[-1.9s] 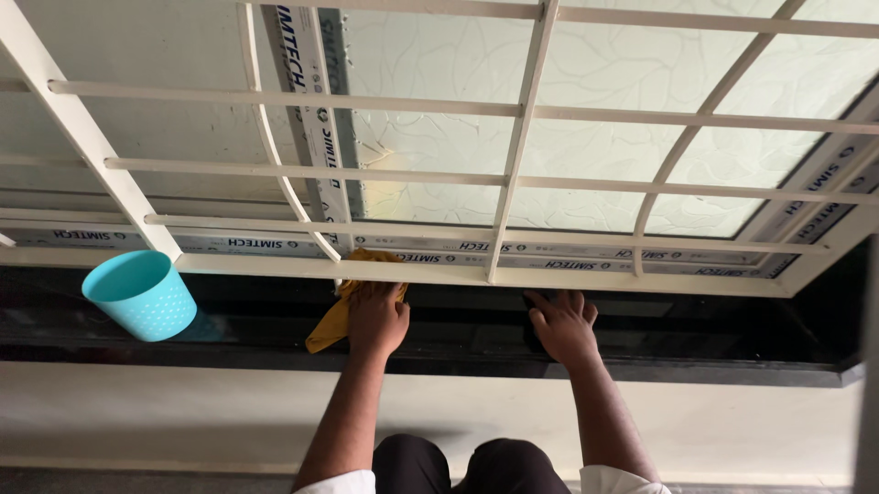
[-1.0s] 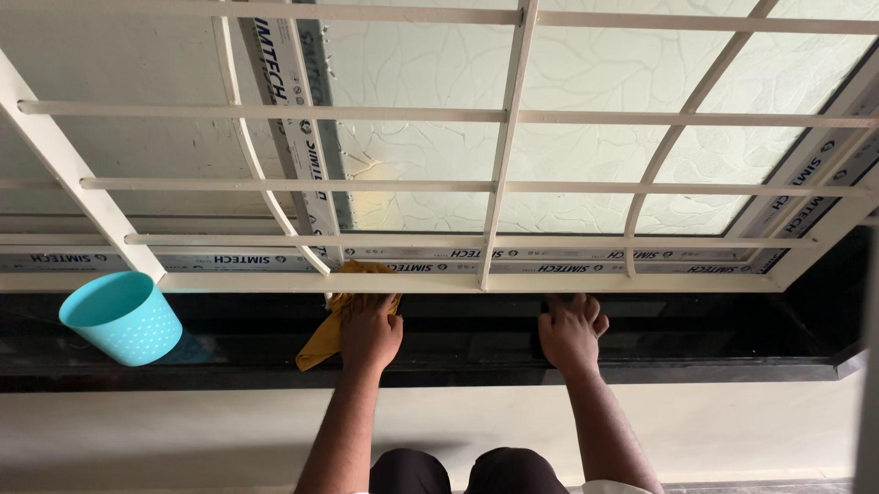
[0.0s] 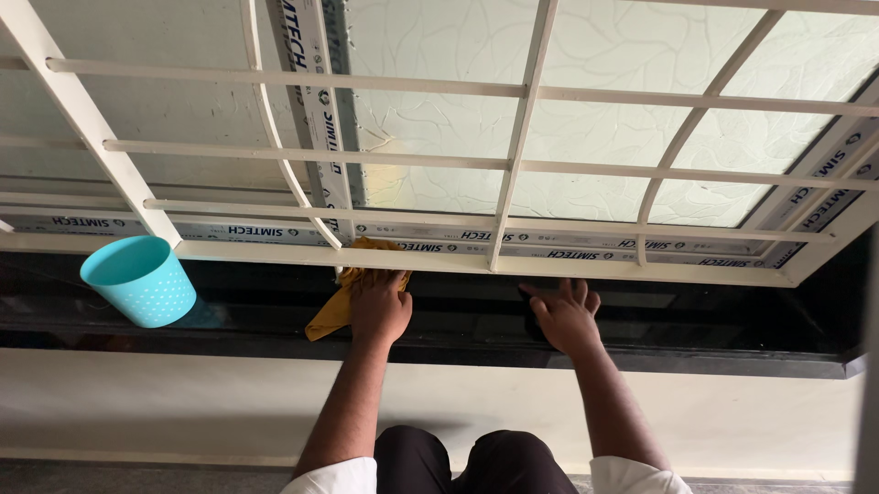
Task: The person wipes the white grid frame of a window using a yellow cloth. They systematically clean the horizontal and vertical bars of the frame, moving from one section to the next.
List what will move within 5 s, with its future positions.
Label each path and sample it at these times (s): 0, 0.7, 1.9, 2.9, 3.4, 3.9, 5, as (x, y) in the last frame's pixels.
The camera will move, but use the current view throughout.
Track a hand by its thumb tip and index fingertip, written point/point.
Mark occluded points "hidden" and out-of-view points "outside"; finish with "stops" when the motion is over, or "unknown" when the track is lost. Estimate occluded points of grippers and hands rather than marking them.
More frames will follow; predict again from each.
yellow cloth: (352, 288) (388, 284) (477, 299) (596, 293) (495, 287) (603, 289) (560, 288)
left hand: (402, 293)/(400, 260) (435, 299)/(440, 274) (405, 295)/(389, 272) (401, 297)/(391, 270) (403, 298)/(398, 273) stops
right hand: (534, 304)/(529, 287) (560, 294)/(563, 281) (440, 300)/(455, 278) (543, 292)/(552, 281) (462, 292)/(468, 273) (563, 283)/(576, 265) (510, 293)/(510, 273)

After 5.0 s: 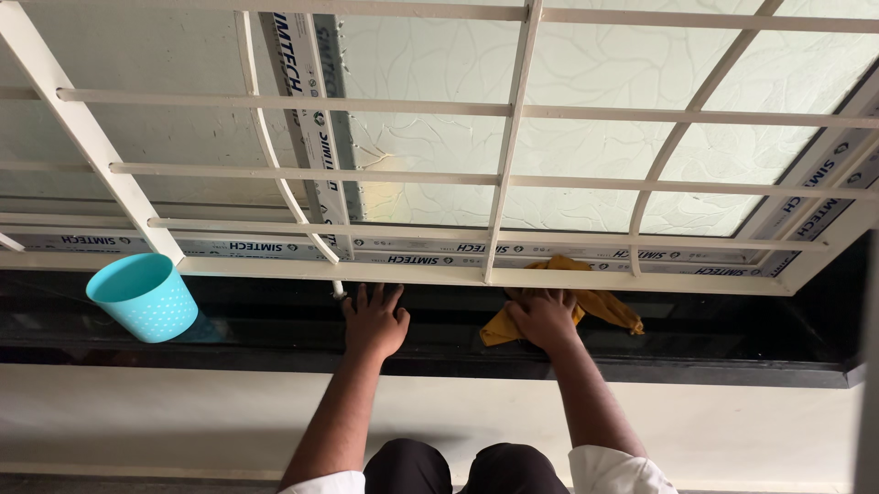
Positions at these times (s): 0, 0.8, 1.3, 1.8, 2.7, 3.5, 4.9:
left hand: (401, 311)/(397, 284) (418, 304)/(403, 288) (417, 308)/(405, 287) (417, 308)/(410, 279) (418, 308)/(409, 278) (419, 309)/(408, 284) (412, 306)/(400, 291)
right hand: (507, 308)/(508, 288) (514, 305)/(517, 292) (516, 306)/(517, 283) (515, 307)/(517, 286) (518, 305)/(521, 286) (518, 306)/(521, 288) (518, 299)/(554, 268)

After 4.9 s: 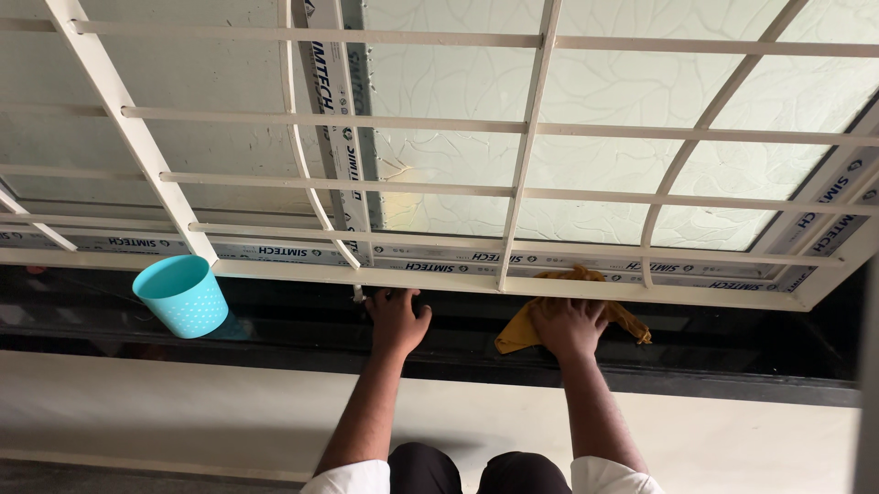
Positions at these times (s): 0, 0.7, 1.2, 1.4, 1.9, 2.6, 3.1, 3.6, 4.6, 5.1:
yellow cloth: (569, 310) (464, 322) (474, 331) (543, 334) (549, 333) (644, 346) (572, 342) (604, 346) (489, 333) (670, 350)
left hand: (427, 310)/(416, 295) (418, 295)/(411, 290) (412, 284)/(412, 292) (413, 285)/(412, 290) (412, 286)/(409, 293) (412, 297)/(411, 293) stops
right hand: (531, 308)/(568, 279) (452, 334)/(455, 311) (471, 335)/(471, 313) (542, 336)/(543, 311) (533, 345)/(538, 325) (645, 354)/(646, 336) (550, 359)/(557, 342) (601, 354)/(607, 343) (465, 351)/(472, 324) (652, 357)/(661, 343)

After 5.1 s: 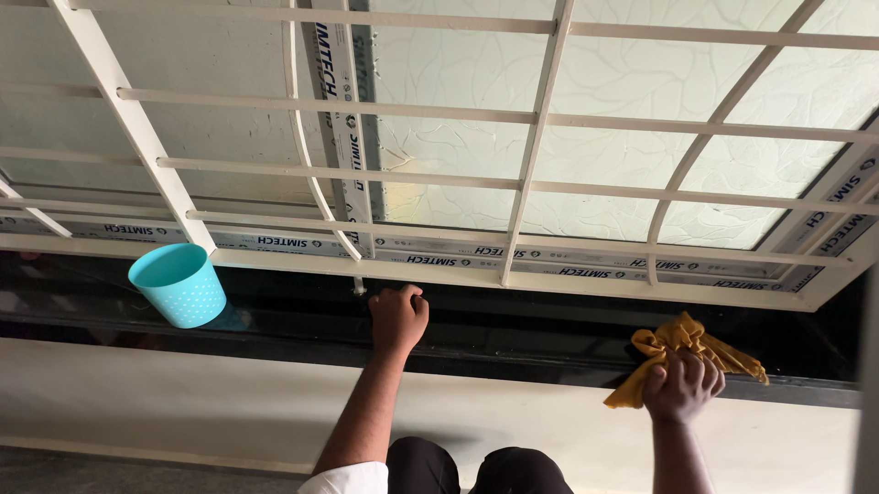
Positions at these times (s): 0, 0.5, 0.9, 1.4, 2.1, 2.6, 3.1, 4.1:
yellow cloth: (680, 353) (539, 346) (617, 354) (703, 351) (522, 322) (493, 326) (492, 326) (451, 315)
left hand: (421, 297)/(419, 295) (422, 298)/(421, 295) (421, 299)/(422, 297) (422, 297)/(422, 295) (440, 305)/(432, 300) (457, 329)/(454, 296) (447, 307)/(434, 307) (464, 316)/(454, 287)
right hand: (661, 359)/(670, 346) (505, 367)/(517, 351) (592, 372)/(608, 357) (685, 350)/(689, 347) (499, 329)/(507, 302) (506, 315)/(501, 299) (550, 311)/(561, 300) (548, 306)/(556, 306)

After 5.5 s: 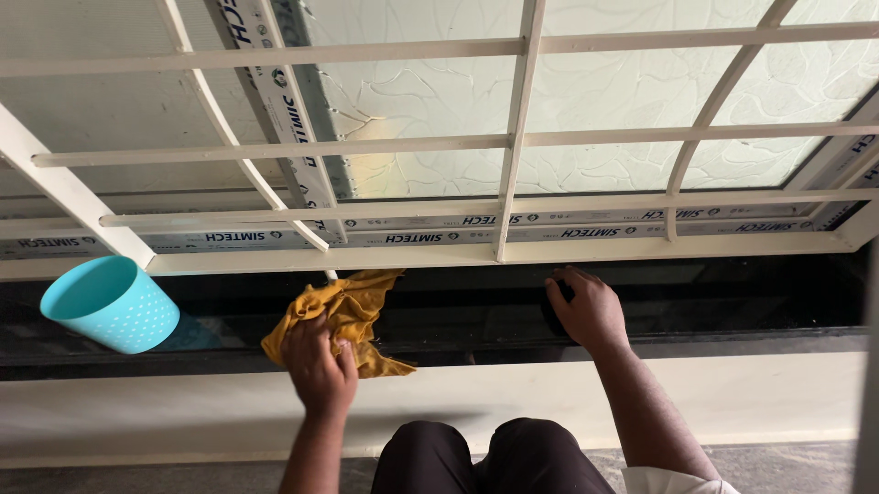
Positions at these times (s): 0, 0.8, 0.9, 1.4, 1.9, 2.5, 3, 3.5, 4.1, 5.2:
yellow cloth: (336, 320) (270, 345) (265, 348) (273, 346) (203, 358) (218, 352) (276, 350) (211, 352) (292, 355) (241, 333)
left hand: (340, 335)/(327, 319) (267, 370)/(253, 358) (261, 370)/(245, 363) (275, 370)/(268, 363) (190, 382)/(174, 371) (215, 376)/(204, 372) (288, 379)/(278, 360) (207, 384)/(192, 375) (336, 372)/(328, 367) (269, 325)/(258, 317)

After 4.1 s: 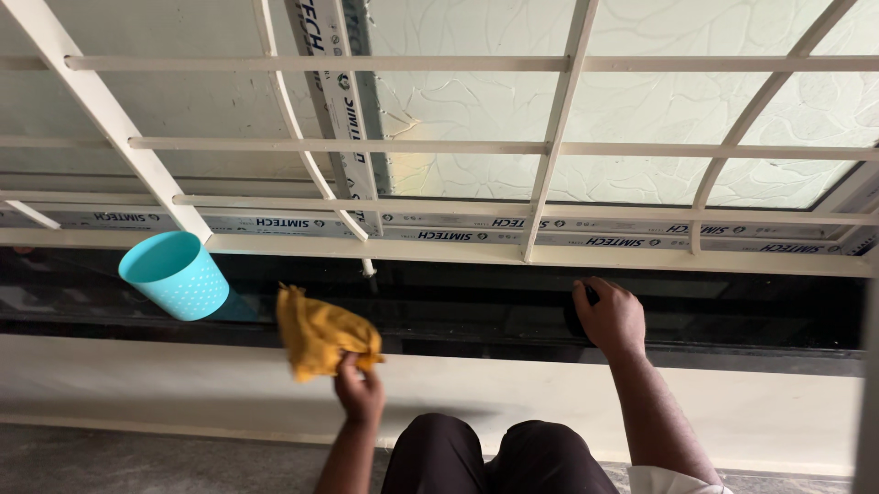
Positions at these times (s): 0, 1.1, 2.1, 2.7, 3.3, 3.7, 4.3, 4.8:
yellow cloth: (324, 333) (282, 309) (251, 276) (252, 279) (309, 292) (397, 305) (481, 312) (532, 302)
left hand: (363, 354)/(357, 348) (307, 303)/(297, 295) (292, 253)/(275, 239) (293, 252)/(277, 249) (342, 287)/(333, 280) (443, 305)/(435, 301) (514, 304)/(512, 301) (520, 267)/(533, 261)
right hand: (579, 285)/(585, 286) (579, 283)/(585, 286) (579, 285)/(586, 286) (582, 283)/(588, 285) (583, 281)/(589, 285) (585, 281)/(591, 285) (581, 286)/(587, 281) (553, 295)/(552, 271)

